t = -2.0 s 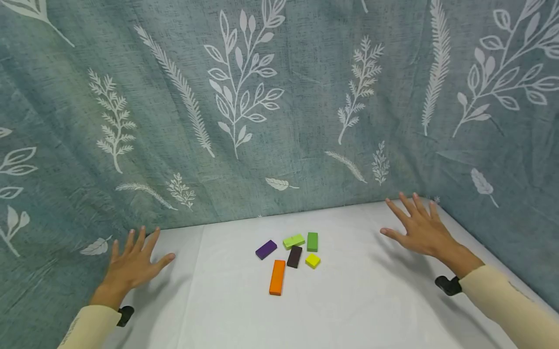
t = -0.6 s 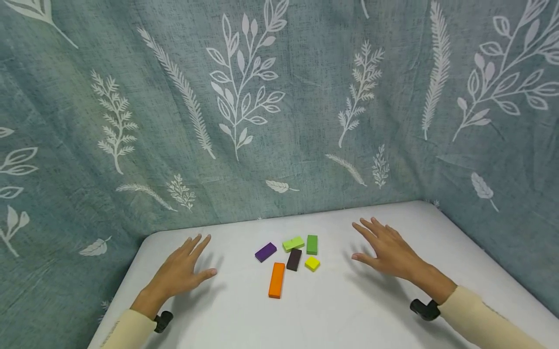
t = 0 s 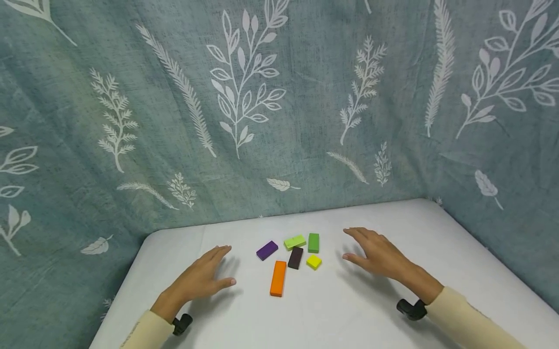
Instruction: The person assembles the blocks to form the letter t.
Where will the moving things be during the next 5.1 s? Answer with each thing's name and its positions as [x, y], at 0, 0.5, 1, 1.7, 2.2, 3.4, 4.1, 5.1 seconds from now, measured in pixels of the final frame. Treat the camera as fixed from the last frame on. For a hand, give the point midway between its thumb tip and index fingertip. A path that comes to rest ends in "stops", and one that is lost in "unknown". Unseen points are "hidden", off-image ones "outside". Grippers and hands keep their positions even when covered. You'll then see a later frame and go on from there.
long orange block: [279, 278] [279, 278] [279, 278] [279, 280] [279, 279] [293, 294] [295, 299] [297, 302]
left hand: [242, 260] [261, 266] [280, 271] [285, 274] [286, 275] [301, 290] [303, 297] [304, 300]
right hand: [348, 241] [343, 247] [336, 247] [333, 252] [333, 254] [331, 253] [322, 247] [323, 240]

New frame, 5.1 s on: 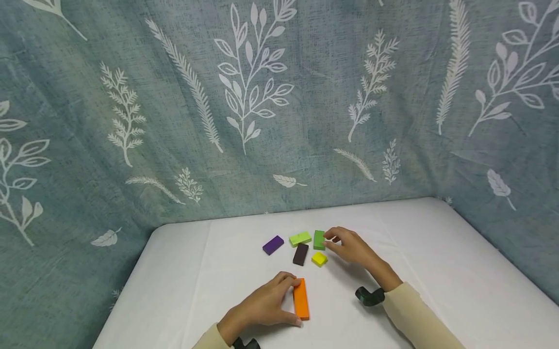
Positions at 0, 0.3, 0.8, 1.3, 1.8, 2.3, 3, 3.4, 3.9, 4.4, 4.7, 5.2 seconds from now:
darker green block: [319, 239] [319, 239] [319, 239] [320, 240] [325, 241] [326, 240] [327, 240] [330, 238] [327, 242] [313, 261] [312, 264] [310, 274]
right hand: [328, 238] [328, 237] [326, 235] [324, 239] [330, 238] [333, 237] [336, 238] [339, 237] [337, 243] [323, 260] [322, 265] [320, 272]

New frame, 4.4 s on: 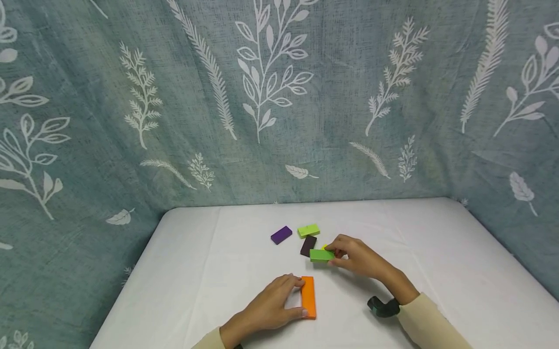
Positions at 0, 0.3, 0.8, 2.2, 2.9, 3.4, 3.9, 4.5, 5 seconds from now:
darker green block: [322, 255] [322, 258] [319, 267] stops
right hand: [332, 254] [331, 259] [329, 266] [327, 268] stops

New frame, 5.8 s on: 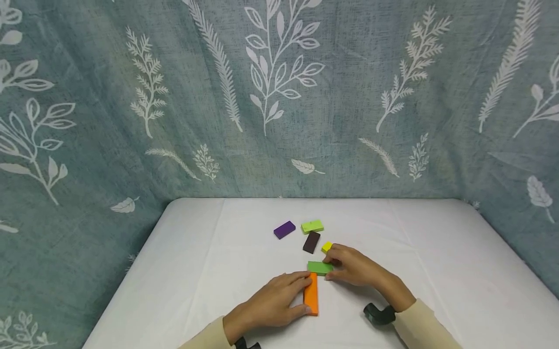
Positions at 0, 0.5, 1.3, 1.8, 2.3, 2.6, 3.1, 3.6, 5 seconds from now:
left hand: [318, 289] [317, 290] [317, 290] [317, 290] [318, 289] [317, 289] [317, 294] [316, 285] [285, 228]

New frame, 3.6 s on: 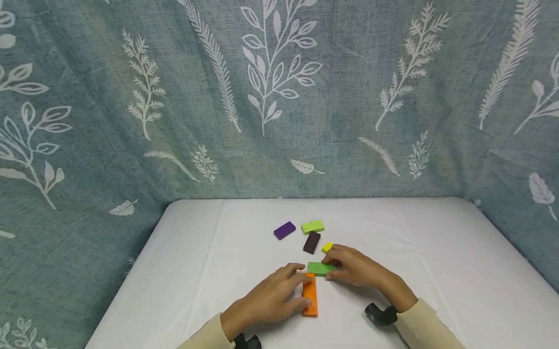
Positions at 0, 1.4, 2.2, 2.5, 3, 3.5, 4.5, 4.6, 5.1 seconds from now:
purple block: [285, 230] [285, 230] [285, 230] [284, 229] [287, 241] [291, 252] [297, 265] stops
left hand: [317, 286] [285, 229] [287, 233] [286, 231] [288, 242] [291, 252] [297, 263] stops

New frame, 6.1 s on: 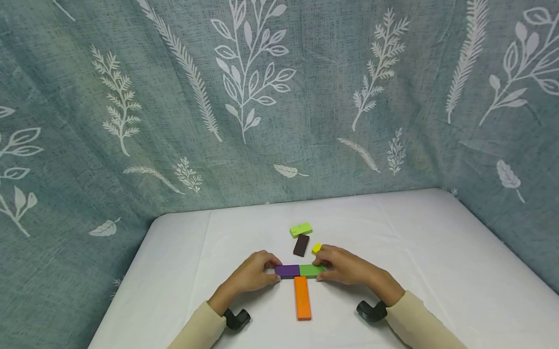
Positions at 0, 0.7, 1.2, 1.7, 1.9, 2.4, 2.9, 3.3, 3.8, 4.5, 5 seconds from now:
right hand: [321, 271] [320, 270] [320, 270] [320, 270] [320, 270] [320, 270] [320, 270] [320, 270] [320, 269] [317, 241] [306, 241]

